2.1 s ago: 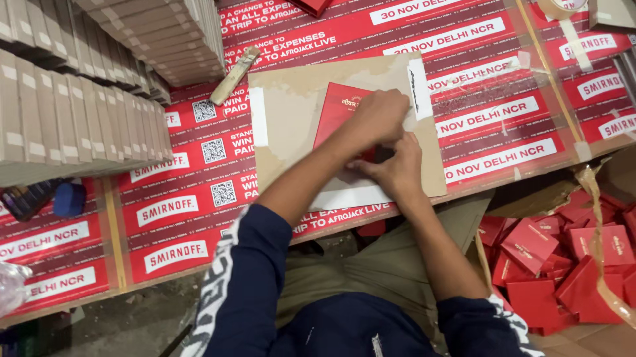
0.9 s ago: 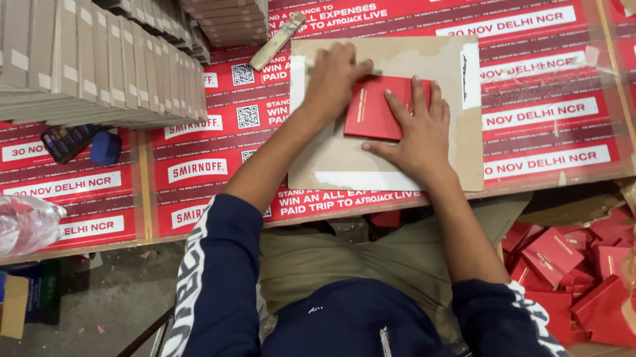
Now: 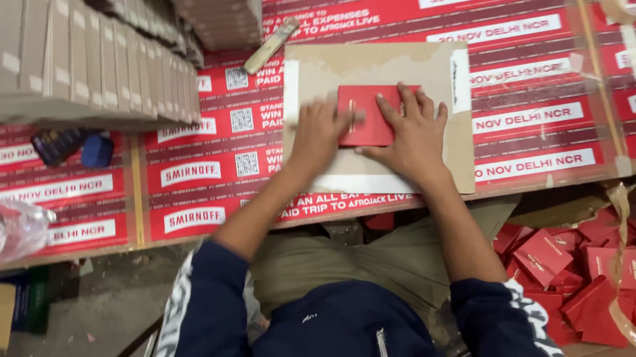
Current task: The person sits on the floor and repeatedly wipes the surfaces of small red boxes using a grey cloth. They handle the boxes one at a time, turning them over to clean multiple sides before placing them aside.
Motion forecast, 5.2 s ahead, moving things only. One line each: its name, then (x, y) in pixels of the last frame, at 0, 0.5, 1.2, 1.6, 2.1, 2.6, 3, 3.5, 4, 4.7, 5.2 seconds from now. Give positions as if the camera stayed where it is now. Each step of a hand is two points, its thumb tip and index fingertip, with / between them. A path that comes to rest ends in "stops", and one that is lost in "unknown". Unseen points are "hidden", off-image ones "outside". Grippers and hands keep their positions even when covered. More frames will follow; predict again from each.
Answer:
small red box with gold lettering: (379, 115) (379, 117) (373, 126) (405, 145) (400, 141) (404, 140) (405, 138) (403, 136) (364, 136) hidden hidden
flat grey metal blade tool with taped handle: (330, 119) (314, 104) (362, 146) (370, 100) (418, 170) (374, 118) (350, 118) (350, 159) (352, 169) (380, 131) (380, 114)
left hand: (341, 127)/(356, 115) (307, 120)/(324, 98) (346, 160)/(382, 142) (370, 105)/(387, 91) (436, 173)/(443, 164) (375, 143)/(385, 137) (362, 130)/(375, 114) (352, 176)/(360, 150) (359, 180)/(365, 151) (392, 121)/(398, 109) (392, 107)/(409, 106)
right hand: (362, 155)/(381, 97) (351, 169)/(382, 76) (350, 177)/(371, 93) (405, 177)/(468, 138) (443, 173)/(462, 171) (414, 176)/(433, 154) (412, 175)/(433, 152) (412, 182)/(411, 121) (364, 193)/(388, 135) (523, 186)/(573, 174) unknown

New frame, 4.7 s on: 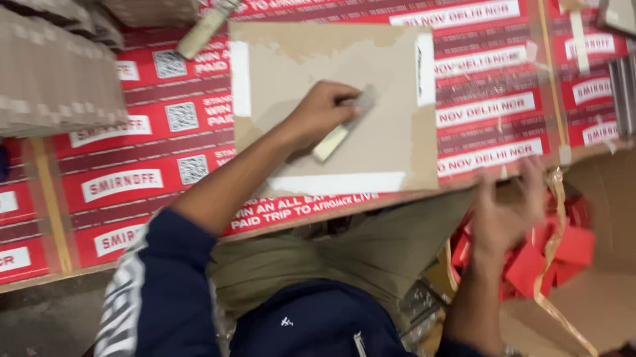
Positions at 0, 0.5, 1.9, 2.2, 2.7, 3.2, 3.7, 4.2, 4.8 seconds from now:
small red box with gold lettering: hidden hidden (370, 106) (373, 106) (372, 104) (365, 116) (365, 130) (359, 79) (354, 79)
flat grey metal blade tool with taped handle: (343, 126) (342, 106) (330, 51) (333, 61) (323, 166) (348, 170) (335, 83) (279, 91) (337, 166)
left hand: (356, 116)/(361, 102) (356, 100)/(372, 97) (332, 57)/(347, 51) (346, 65)/(360, 56) (347, 174)/(359, 163) (362, 168)/(370, 167) (344, 105)/(359, 95) (280, 106)/(292, 81) (349, 169)/(361, 152)

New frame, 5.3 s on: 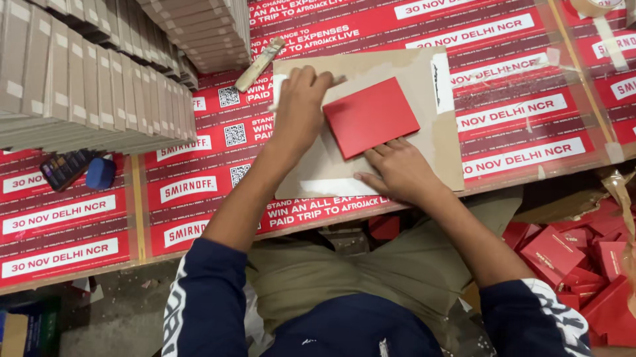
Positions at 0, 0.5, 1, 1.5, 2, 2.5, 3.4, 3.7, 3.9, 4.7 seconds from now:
small red box with gold lettering: (371, 118) (369, 117) (363, 143) (360, 141) (345, 138) (365, 138) (342, 114) (336, 113) (325, 113) (367, 135)
flat grey metal blade tool with taped handle: (312, 87) (330, 149) (348, 116) (307, 158) (371, 141) (295, 117) (291, 99) (314, 117) (375, 140) (333, 101)
left hand: (318, 97)/(332, 80) (329, 160)/(344, 142) (353, 130)/(364, 124) (317, 163)/(334, 154) (385, 146)/(389, 137) (298, 120)/(294, 106) (293, 101)/(286, 87) (332, 126)/(321, 93) (375, 146)/(381, 128) (337, 97)/(340, 91)
right hand: (359, 176)/(370, 156) (357, 195)/(361, 153) (370, 204)/(369, 177) (362, 203)/(363, 173) (350, 206)/(353, 169) (361, 164)/(364, 154) (353, 131)/(352, 114) (349, 139)/(352, 127) (351, 145)/(356, 134) (401, 147)/(386, 177)

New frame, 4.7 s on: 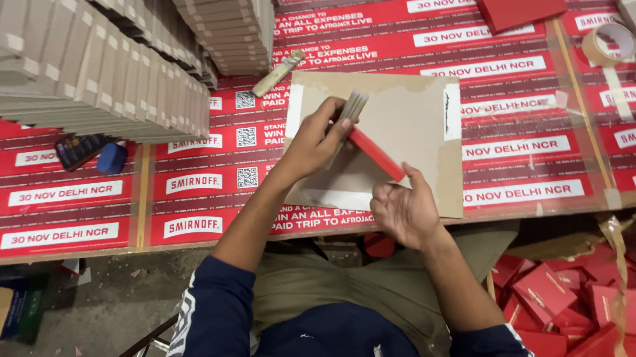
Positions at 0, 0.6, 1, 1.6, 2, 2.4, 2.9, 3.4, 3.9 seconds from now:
small red box with gold lettering: (374, 156) (390, 117) (381, 126) (377, 118) (397, 129) (388, 125) (393, 134) (396, 130) (396, 129)
flat grey metal blade tool with taped handle: (345, 119) (334, 86) (355, 70) (389, 159) (332, 72) (411, 154) (364, 97) (377, 97) (363, 92)
left hand: (349, 116)/(352, 110) (340, 91)/(342, 77) (352, 85)/(368, 63) (380, 169)/(398, 156) (339, 74)/(341, 51) (409, 155)/(424, 132) (352, 115)/(382, 77) (380, 132)/(396, 79) (351, 112)/(380, 72)
right hand: (405, 171)/(387, 198) (382, 152)/(391, 127) (381, 156)/(390, 146) (383, 157)/(388, 152) (402, 149)/(426, 133) (396, 148)/(414, 142) (385, 144)/(411, 139) (381, 149)/(413, 135) (418, 143)/(402, 137)

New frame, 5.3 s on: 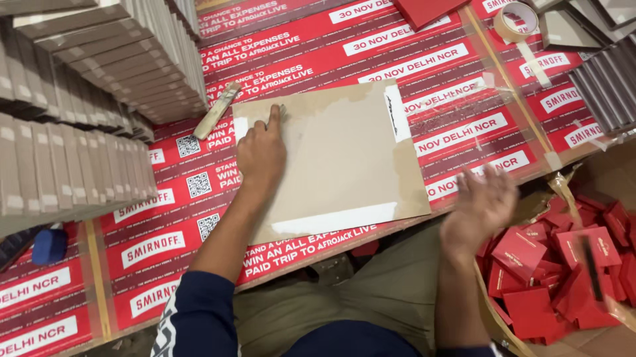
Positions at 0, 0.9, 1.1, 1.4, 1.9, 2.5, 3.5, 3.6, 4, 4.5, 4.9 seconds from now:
small red box with gold lettering: (429, 8) (411, 27) (366, 109) (348, 114) (336, 144) (337, 142) (341, 165) (334, 160) (342, 125) (338, 124) (342, 134)
flat grey metal blade tool with taped handle: (273, 125) (272, 121) (276, 121) (283, 126) (284, 118) (314, 175) (290, 171) (284, 198) (294, 132) (306, 144) (271, 140)
left hand: (272, 131)/(274, 105) (272, 130)/(273, 104) (275, 131)/(275, 105) (282, 133)/(284, 111) (288, 125)/(292, 111) (327, 176)/(330, 168) (301, 180)/(308, 172) (292, 197)/(298, 188) (299, 141)/(299, 121) (316, 159)/(316, 136) (275, 154)/(272, 136)
right hand: (481, 172)/(516, 169) (420, 31)/(427, 31) (400, 133)/(409, 136) (362, 132)/(389, 101) (351, 145)/(356, 128) (354, 139)/(353, 134) (346, 150)/(339, 145) (345, 147)/(341, 145) (352, 137)/(347, 132) (352, 131)/(346, 125) (358, 164)/(354, 156)

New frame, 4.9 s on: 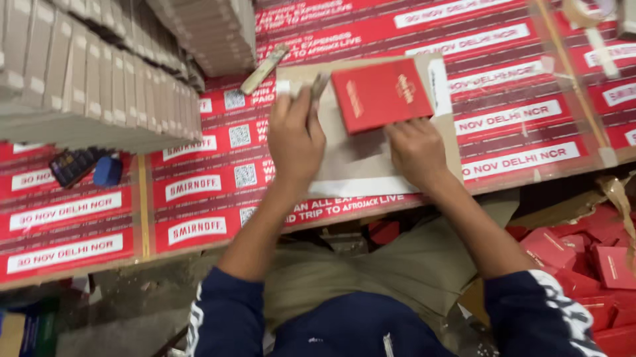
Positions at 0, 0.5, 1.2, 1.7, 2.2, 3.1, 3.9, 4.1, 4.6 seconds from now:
small red box with gold lettering: (383, 95) (370, 119) (365, 120) (367, 119) (389, 120) (385, 117) (382, 110) (379, 121) (369, 144)
flat grey metal blade tool with taped handle: (313, 96) (327, 127) (385, 91) (389, 134) (359, 68) (329, 39) (381, 117) (418, 169) (373, 133)
left hand: (314, 111)/(314, 92) (340, 129)/(345, 120) (396, 100)/(397, 100) (407, 136)/(408, 132) (361, 80)/(360, 73) (343, 50)/(356, 15) (379, 132)/(405, 92) (402, 179)/(433, 155) (383, 150)/(383, 114)
right hand: (393, 136)/(390, 128) (364, 170)/(375, 154) (358, 186)/(369, 151) (358, 190)/(362, 148) (381, 158)/(395, 140) (383, 145)/(388, 151) (381, 154)/(385, 153) (385, 152)/(392, 153) (390, 155)/(372, 143)

